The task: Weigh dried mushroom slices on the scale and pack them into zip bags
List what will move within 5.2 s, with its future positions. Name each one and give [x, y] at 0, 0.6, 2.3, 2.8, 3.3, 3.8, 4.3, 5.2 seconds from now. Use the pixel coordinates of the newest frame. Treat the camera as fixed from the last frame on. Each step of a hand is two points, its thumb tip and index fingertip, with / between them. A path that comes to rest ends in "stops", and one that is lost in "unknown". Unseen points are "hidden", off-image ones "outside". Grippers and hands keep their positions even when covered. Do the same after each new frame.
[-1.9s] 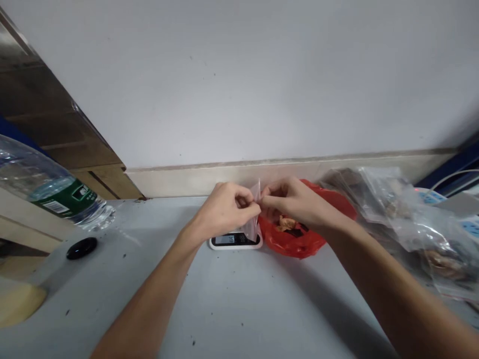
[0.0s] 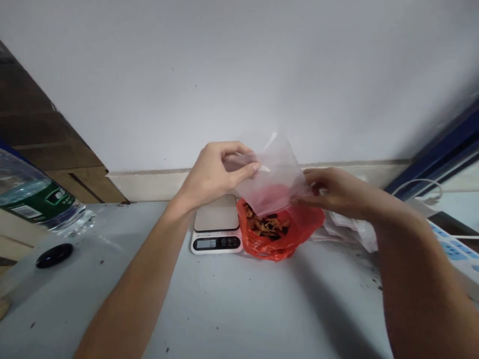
clear zip bag: [272, 174] [154, 187] hidden hidden hidden [168, 233] stops
clear zip bag: hidden hidden [398, 226] [282, 199] [254, 181] [223, 188] [202, 203] [205, 207]
left hand: [265, 167]/[259, 169] [151, 182]/[151, 191] [272, 214]/[276, 221] [255, 175]/[249, 188] [231, 157]/[227, 165] [212, 160]/[206, 178] [196, 181]/[194, 179] [217, 210]/[216, 220]
right hand: [291, 199]/[294, 202] [194, 177]/[199, 175] [406, 222]/[409, 206] [272, 188]/[266, 169] [266, 195]/[277, 202] [254, 193]/[266, 202] [228, 202]/[245, 209] [216, 207]/[225, 211]

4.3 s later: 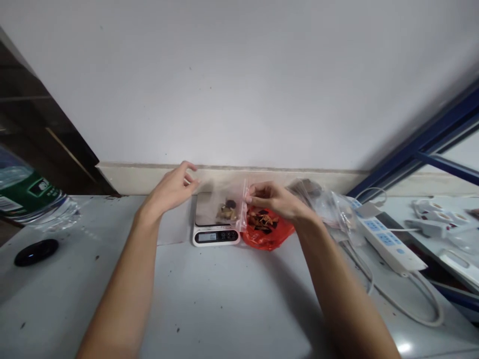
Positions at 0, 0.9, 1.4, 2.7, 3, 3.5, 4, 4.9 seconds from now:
clear zip bag: [222, 202] [228, 207] [234, 206] [315, 198] [297, 191] [236, 197] [151, 223] [171, 226]
left hand: [202, 179]/[199, 177] [226, 207]/[226, 216] [231, 197]/[233, 204] [290, 174]/[282, 170] [274, 177]/[259, 170] [220, 171]/[215, 175] [149, 196]/[138, 208] [192, 212]/[194, 195]
right hand: [239, 202]/[249, 207] [227, 205]/[233, 208] [239, 204]/[232, 209] [306, 208]/[295, 199] [287, 197]/[290, 201] [251, 183]/[261, 180] [163, 222]/[154, 223] [245, 218]/[240, 222]

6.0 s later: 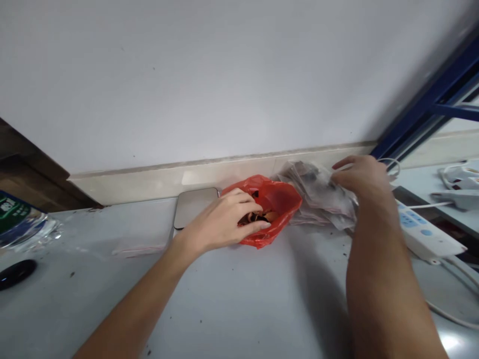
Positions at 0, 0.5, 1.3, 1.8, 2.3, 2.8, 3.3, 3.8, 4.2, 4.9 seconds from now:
clear zip bag: [323, 186] [242, 181] [213, 187] [209, 197] [205, 202] [201, 200] [205, 189] [210, 192] [217, 163] [231, 182]
left hand: [268, 222]/[263, 221] [249, 185]/[238, 147] [192, 176]/[180, 154] [214, 197]/[218, 211] [210, 200]/[214, 212] [204, 200]/[207, 212] [199, 193]/[194, 205] [208, 195]/[209, 206] [200, 163]/[188, 139] [216, 178]/[215, 172]
right hand: [337, 176]/[332, 170] [269, 166]/[266, 152] [233, 189]/[245, 191] [207, 200]/[221, 202] [213, 201]/[212, 199] [216, 198]/[214, 193] [233, 178]/[226, 176] [228, 193]/[219, 202] [232, 182]/[222, 132] [264, 203]/[262, 204]

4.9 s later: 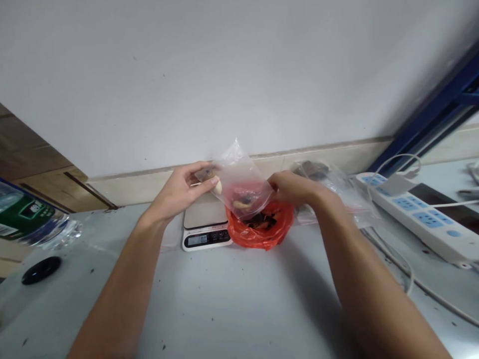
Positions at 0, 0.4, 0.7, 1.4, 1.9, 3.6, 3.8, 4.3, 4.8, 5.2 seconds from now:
clear zip bag: [241, 182] [245, 186] [248, 190] [228, 187] [226, 160] [153, 232] [140, 236] stops
clear zip bag: hidden hidden hidden hidden hidden hidden hidden [332, 190] [348, 189] [252, 186]
left hand: [225, 179]/[224, 172] [233, 177]/[240, 171] [241, 178]/[256, 173] [236, 166]/[238, 160] [218, 157]/[208, 149] [172, 226]/[177, 201] [179, 207]/[184, 187] [259, 205]/[268, 197] [255, 205]/[263, 203] [234, 185]/[229, 152]
right hand: [273, 202]/[272, 204] [286, 169]/[279, 170] [277, 170]/[268, 168] [252, 184]/[268, 186] [259, 190]/[266, 185] unknown

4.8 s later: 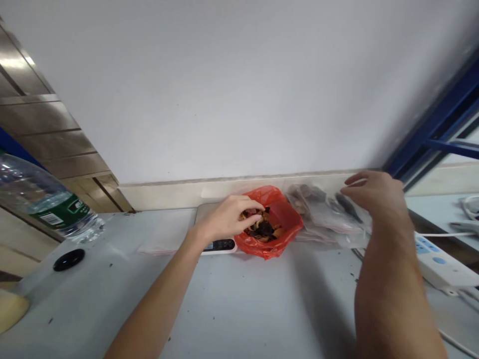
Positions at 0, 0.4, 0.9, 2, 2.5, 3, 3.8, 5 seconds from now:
clear zip bag: [338, 209] [256, 199] [223, 204] [218, 213] [218, 216] [221, 215] [231, 191] [258, 189]
left hand: [258, 216]/[265, 216] [243, 197]/[240, 172] [215, 188]/[208, 178] [234, 223]/[226, 226] [224, 215]/[227, 225] [226, 215]/[224, 224] [214, 180]/[216, 176] [250, 179]/[256, 179]
right hand: [341, 187]/[343, 187] [270, 189]/[266, 182] [247, 195]/[258, 201] [227, 207]/[234, 207] [225, 208]/[238, 197] [233, 207]/[239, 200] [242, 207]/[233, 182] [269, 214]/[267, 200]

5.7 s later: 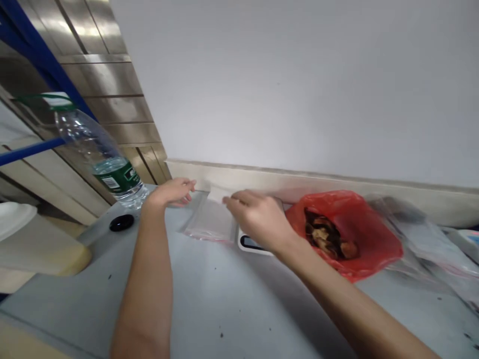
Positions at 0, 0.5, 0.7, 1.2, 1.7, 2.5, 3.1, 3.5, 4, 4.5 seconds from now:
clear zip bag: hidden hidden hidden hidden [417, 219] [444, 199] [353, 225] [310, 211] [303, 213] [301, 211]
left hand: [206, 187]/[195, 193] [215, 209]/[218, 203] [223, 223]/[230, 204] [249, 202]/[254, 185] [365, 256]/[355, 264] [361, 216]/[351, 205] [350, 194]/[320, 185] [304, 170]/[280, 172] [308, 203]/[295, 201] [311, 213]/[302, 225]
right hand: [234, 207]/[223, 208] [216, 241]/[205, 243] [215, 247]/[202, 243] [336, 210]/[315, 206] [423, 232]/[435, 228] [432, 192]/[453, 192] [355, 228]/[352, 207] [374, 211]/[356, 218] [320, 212]/[329, 216] [311, 211]/[321, 218]

